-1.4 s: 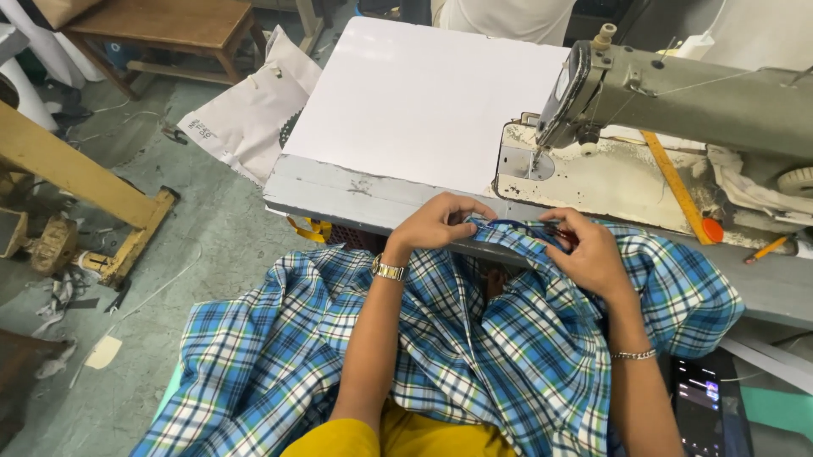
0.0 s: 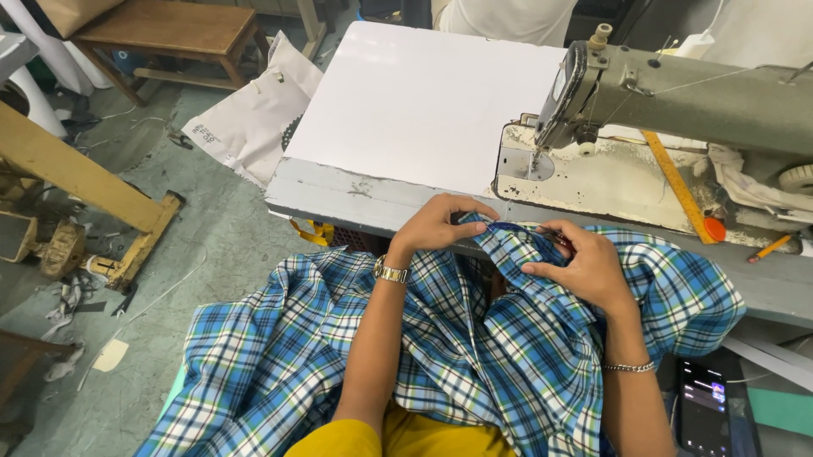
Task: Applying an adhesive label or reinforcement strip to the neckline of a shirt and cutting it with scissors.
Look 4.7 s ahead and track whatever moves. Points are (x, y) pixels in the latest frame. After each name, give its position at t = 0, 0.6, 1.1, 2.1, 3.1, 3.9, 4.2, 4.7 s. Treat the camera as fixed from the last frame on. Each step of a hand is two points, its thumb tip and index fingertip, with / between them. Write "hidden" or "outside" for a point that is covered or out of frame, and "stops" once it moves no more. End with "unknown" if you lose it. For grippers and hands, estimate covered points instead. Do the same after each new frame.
left hand: (489, 225)/(501, 214) (491, 228)/(494, 223) (491, 231)/(495, 226) stops

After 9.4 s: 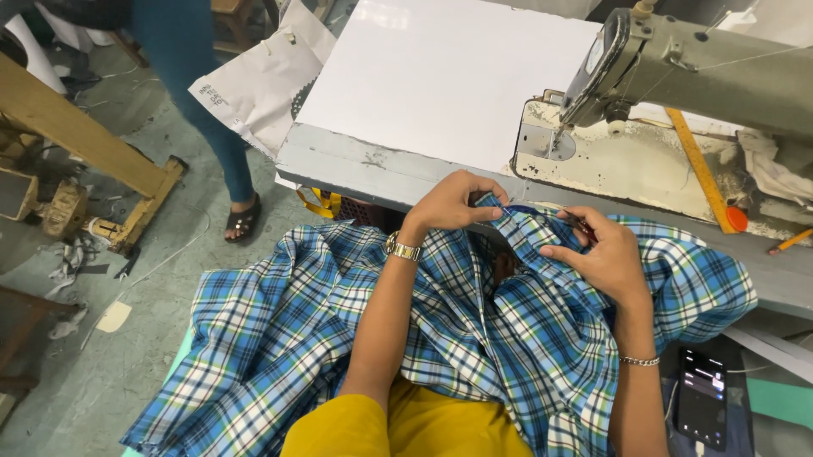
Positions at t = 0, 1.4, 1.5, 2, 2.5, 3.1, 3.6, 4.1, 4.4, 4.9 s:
dark red thread snips: (581, 227) (534, 206) (534, 206) (533, 206) (531, 208) (531, 209) (533, 209) (536, 209) (527, 208) (518, 205)
left hand: (503, 216)/(507, 209) (502, 205)/(516, 198) (505, 206)/(516, 200) (505, 205)/(516, 199) (505, 213)/(516, 205) (505, 212)/(517, 199) (501, 207)/(508, 193) (496, 218)/(501, 211) (494, 217)/(499, 204) (492, 212)/(488, 206)
right hand: (545, 249)/(560, 217) (515, 206)/(525, 203) (516, 205)/(530, 211) (514, 207)/(529, 206) (510, 210)/(524, 212) (511, 209)/(522, 208) (538, 179)/(539, 188) (525, 203)/(535, 222) (518, 206)/(526, 220) (502, 203)/(523, 224)

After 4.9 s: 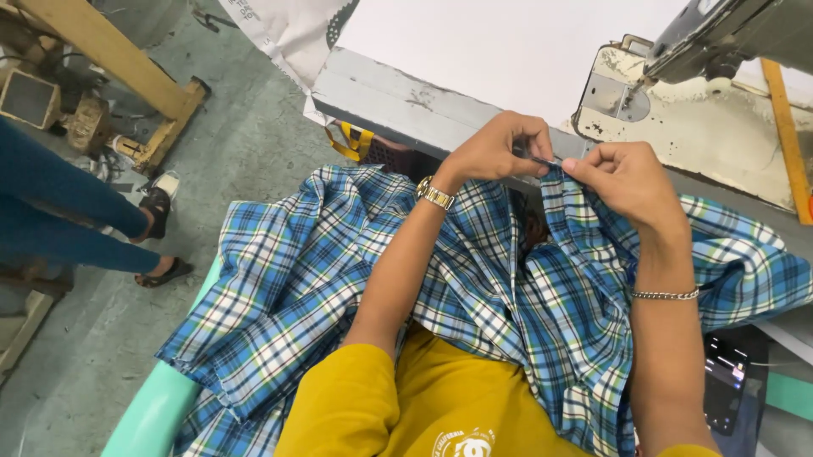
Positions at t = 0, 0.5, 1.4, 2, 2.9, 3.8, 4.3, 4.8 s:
blue plaid shirt: (498, 275) (483, 277) (440, 271) (466, 276) (445, 268) (436, 269) (421, 265) (437, 268)
dark red thread snips: (582, 165) (628, 163) (637, 157) (610, 163) (610, 210) (606, 205) (610, 215) (607, 230)
left hand: (551, 170)/(548, 163) (552, 165)/(556, 156) (539, 135)/(547, 138) (561, 142)/(541, 156) (531, 313)/(532, 311) (413, 351)/(403, 336) (395, 348)/(384, 344) (390, 351)/(380, 346)
right hand: (563, 161)/(583, 187) (629, 147)/(607, 158) (639, 139)/(614, 149) (618, 169)/(593, 156) (585, 205)/(594, 215) (585, 199)/(591, 201) (587, 209)/(593, 201) (581, 225)/(582, 224)

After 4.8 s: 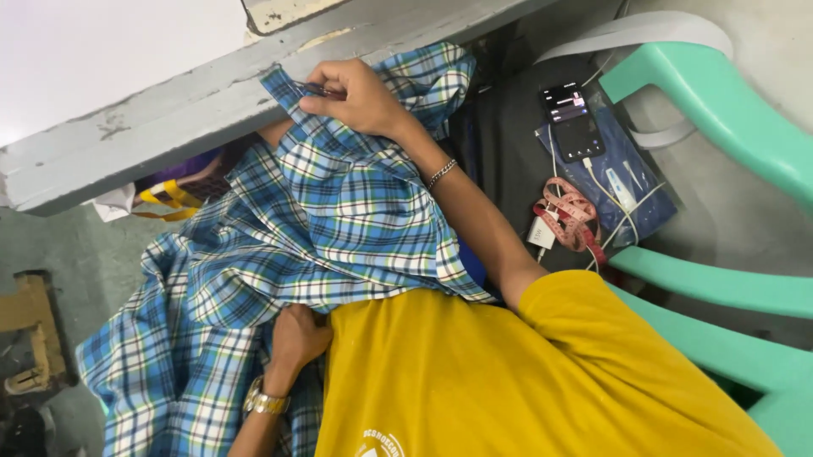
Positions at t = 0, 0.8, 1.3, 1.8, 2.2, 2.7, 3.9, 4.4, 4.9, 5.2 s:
blue plaid shirt: (292, 235) (284, 242) (284, 242) (284, 242) (284, 242) (284, 242) (284, 242) (284, 242) (284, 242) (284, 259)
dark red thread snips: (327, 91) (624, 84) (609, 88) (609, 90) (622, 90) (613, 137) (612, 129) (567, 146) (514, 165) (478, 179)
left hand: (321, 326)/(300, 331) (325, 319)/(301, 331) (312, 333)/(297, 330) (326, 320)/(319, 296) (324, 326)/(323, 318) (320, 320)/(300, 323) (325, 320)/(302, 324) (325, 318)/(304, 320) (363, 303)/(333, 316) (428, 297)/(435, 257)
right hand: (298, 106)/(310, 104) (598, 88)/(600, 87) (582, 87)/(594, 99) (585, 98)/(584, 97) (596, 98)/(595, 97) (578, 160)/(597, 129) (583, 132)/(601, 128) (601, 119)/(606, 128) (520, 143)/(515, 142) (461, 201)/(461, 202)

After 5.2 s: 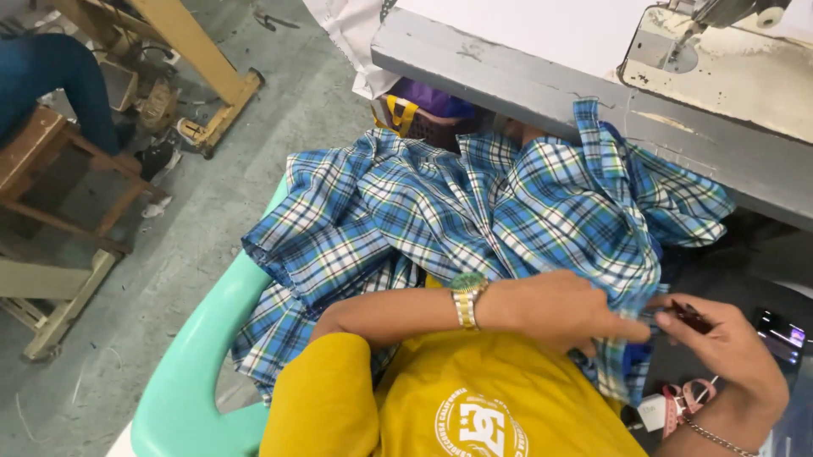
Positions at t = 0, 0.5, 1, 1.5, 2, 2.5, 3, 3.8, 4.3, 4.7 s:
blue plaid shirt: (489, 222) (476, 206) (458, 212) (458, 216) (460, 216) (453, 204) (449, 205) (440, 203) (433, 204) (432, 204)
dark red thread snips: (689, 316) (737, 302) (704, 273) (672, 245) (643, 218) (573, 235) (627, 257) (625, 237) (616, 246) (590, 241)
left hand: (592, 354)/(638, 335) (474, 143)/(473, 129) (427, 127)/(422, 124) (423, 146)/(420, 136) (415, 148)/(415, 139) (530, 223)/(560, 195) (557, 249)/(566, 236) (529, 220)/(555, 227) (515, 215)/(546, 211) (528, 221)/(555, 210)
right hand: (655, 317)/(647, 318) (704, 291)/(692, 270) outside outside/(741, 439) (600, 220)/(625, 189) (559, 224)/(558, 229) (590, 226)/(587, 241) (599, 208)/(615, 191) (598, 225)/(588, 219) (567, 232)/(566, 229)

